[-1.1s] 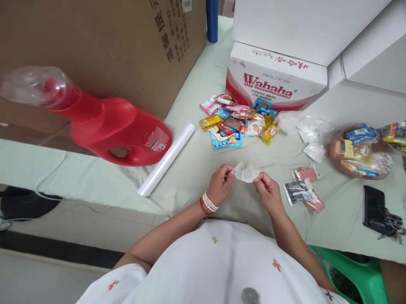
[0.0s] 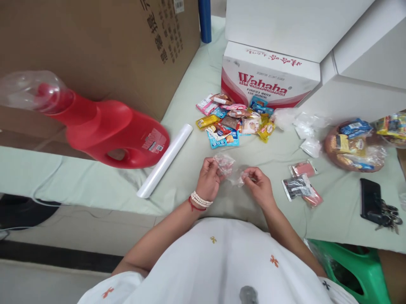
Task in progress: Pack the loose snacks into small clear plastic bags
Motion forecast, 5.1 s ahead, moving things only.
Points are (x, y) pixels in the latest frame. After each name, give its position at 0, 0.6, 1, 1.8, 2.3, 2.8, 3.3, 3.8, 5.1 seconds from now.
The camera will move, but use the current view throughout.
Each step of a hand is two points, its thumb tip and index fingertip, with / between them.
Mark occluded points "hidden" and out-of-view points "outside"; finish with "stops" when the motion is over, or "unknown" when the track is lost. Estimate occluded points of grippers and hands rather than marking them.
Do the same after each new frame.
clear plastic bag: (228, 169) (235, 183) (237, 183) (244, 191) (246, 189) (241, 185) (237, 176) (237, 177) (234, 180)
left hand: (219, 160)/(215, 164) (227, 164)/(226, 168) (227, 166)/(224, 162) (243, 169)/(239, 174) (235, 172)/(235, 177) (224, 156)/(222, 163) (217, 158)/(215, 162) (221, 177)/(216, 178) (223, 162)/(223, 167)
right hand: (242, 175)/(243, 173) (245, 166)/(241, 167) (243, 169)/(243, 171) (249, 177)/(249, 178) (252, 167)/(253, 173) (257, 169)/(259, 175) (252, 174)/(253, 177) (255, 174)/(259, 177) (239, 178)/(240, 182)

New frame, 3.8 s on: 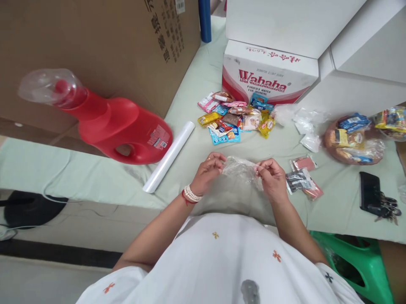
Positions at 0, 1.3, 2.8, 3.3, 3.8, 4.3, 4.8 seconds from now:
clear plastic bag: (240, 171) (237, 174) (235, 169) (244, 172) (241, 175) (238, 171) (249, 177)
left hand: (225, 170)/(219, 171) (226, 156)/(226, 161) (220, 164)/(215, 148) (221, 151)/(222, 160) (218, 162)/(225, 158) (225, 176)/(234, 171) (235, 176)/(234, 160)
right hand: (257, 167)/(261, 171) (242, 171)/(242, 176) (251, 168)/(248, 171) (278, 181)/(274, 181) (245, 158)/(244, 162) (262, 153)/(262, 158) (272, 128)/(273, 140)

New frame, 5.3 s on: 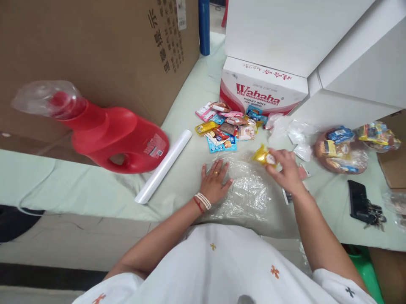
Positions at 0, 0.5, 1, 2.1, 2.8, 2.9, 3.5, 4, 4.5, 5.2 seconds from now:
clear plastic bag: (241, 187) (235, 189) (236, 172) (235, 178) (248, 179) (248, 179) (257, 172) (350, 150) (354, 154) (354, 154)
yellow snack packet: (265, 157) (238, 179) (238, 179) (235, 178) (248, 179) (248, 180) (257, 174) (350, 151) (357, 154) (357, 154)
clear plastic bag: (303, 152) (303, 152) (303, 152) (303, 152) (303, 152) (303, 152) (303, 152) (303, 152) (300, 147) (251, 172)
left hand: (231, 179)/(229, 164) (203, 206)/(220, 194) (212, 172)/(211, 174) (210, 166)/(217, 166) (240, 177)/(240, 171) (240, 177)/(235, 164) (247, 180)/(246, 170) (211, 186)/(208, 181) (212, 187)/(208, 186) (246, 169)/(242, 173)
right hand: (265, 164)/(265, 149) (254, 215)/(250, 195) (260, 174)/(259, 178) (247, 188)/(232, 183) (258, 176)/(258, 167) (258, 176)/(258, 172) (254, 178)/(254, 169) (366, 142)/(364, 147) (298, 148)/(298, 149) (262, 175)/(256, 172)

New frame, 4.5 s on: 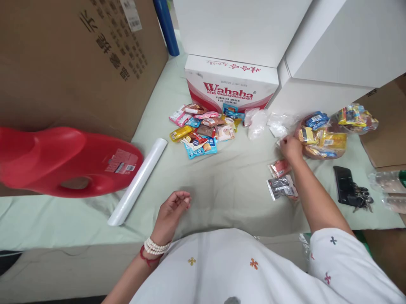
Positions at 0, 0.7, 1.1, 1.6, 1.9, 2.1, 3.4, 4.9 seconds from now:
clear plastic bag: (282, 140) (225, 176) (229, 172) (229, 177) (231, 171) (225, 176) (226, 186) (224, 182)
left hand: (189, 197)/(188, 195) (222, 173)/(220, 177) (206, 175)/(208, 181) (225, 179)/(226, 179) (231, 180)/(230, 184) (228, 176)/(227, 180) (211, 173)/(209, 178) (211, 197)/(216, 185)
right hand: (281, 141)/(281, 142) (241, 177)/(237, 173) (237, 169)/(242, 169) (235, 172)/(235, 166) (236, 168)/(235, 164) (232, 174)/(235, 169) (248, 173)/(249, 178) (291, 199)/(293, 186)

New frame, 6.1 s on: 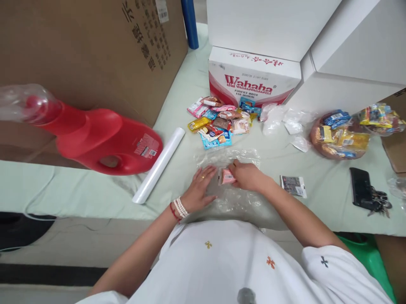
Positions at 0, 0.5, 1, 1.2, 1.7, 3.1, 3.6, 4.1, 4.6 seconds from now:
clear plastic bag: (232, 182) (230, 180) (230, 169) (229, 169) (220, 173) (233, 176) (240, 170) (352, 136) hidden
pink snack sachet: (228, 177) (229, 176) (229, 176) (229, 176) (224, 177) (231, 177) (241, 172) (354, 136) hidden
pink snack sachet: (228, 175) (229, 174) (229, 174) (229, 174) (224, 176) (232, 176) (241, 170) (354, 135) hidden
left hand: (219, 197)/(220, 171) (208, 199)/(213, 199) (208, 168)/(205, 170) (207, 167)/(199, 157) (203, 172)/(202, 163) (229, 179)/(225, 178) (238, 178)/(236, 182) (204, 184)/(198, 181) (225, 181)/(219, 177)
right hand: (235, 184)/(232, 173) (254, 209)/(250, 203) (254, 164)/(257, 168) (237, 153)/(237, 145) (235, 183)/(226, 183) (240, 179)/(234, 178) (238, 188)/(238, 172) (370, 134)/(370, 129) unknown

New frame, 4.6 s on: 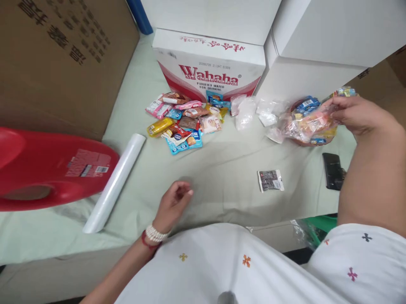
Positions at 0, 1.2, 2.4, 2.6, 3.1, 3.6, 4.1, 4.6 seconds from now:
clear plastic bag: hidden (210, 175) (298, 120) (293, 125) (294, 125) (297, 121) stops
pink snack sachet: hidden (210, 174) (298, 120) (293, 125) (294, 125) (297, 121) stops
pink snack sachet: hidden (210, 172) (298, 119) (293, 124) (294, 125) (297, 120) stops
left hand: (195, 191)/(190, 186) (215, 176)/(214, 166) (186, 183)/(183, 178) (189, 183)/(186, 178) (190, 186)/(187, 179) (183, 189)/(178, 183) (171, 199)/(168, 198) (170, 201)/(167, 198)

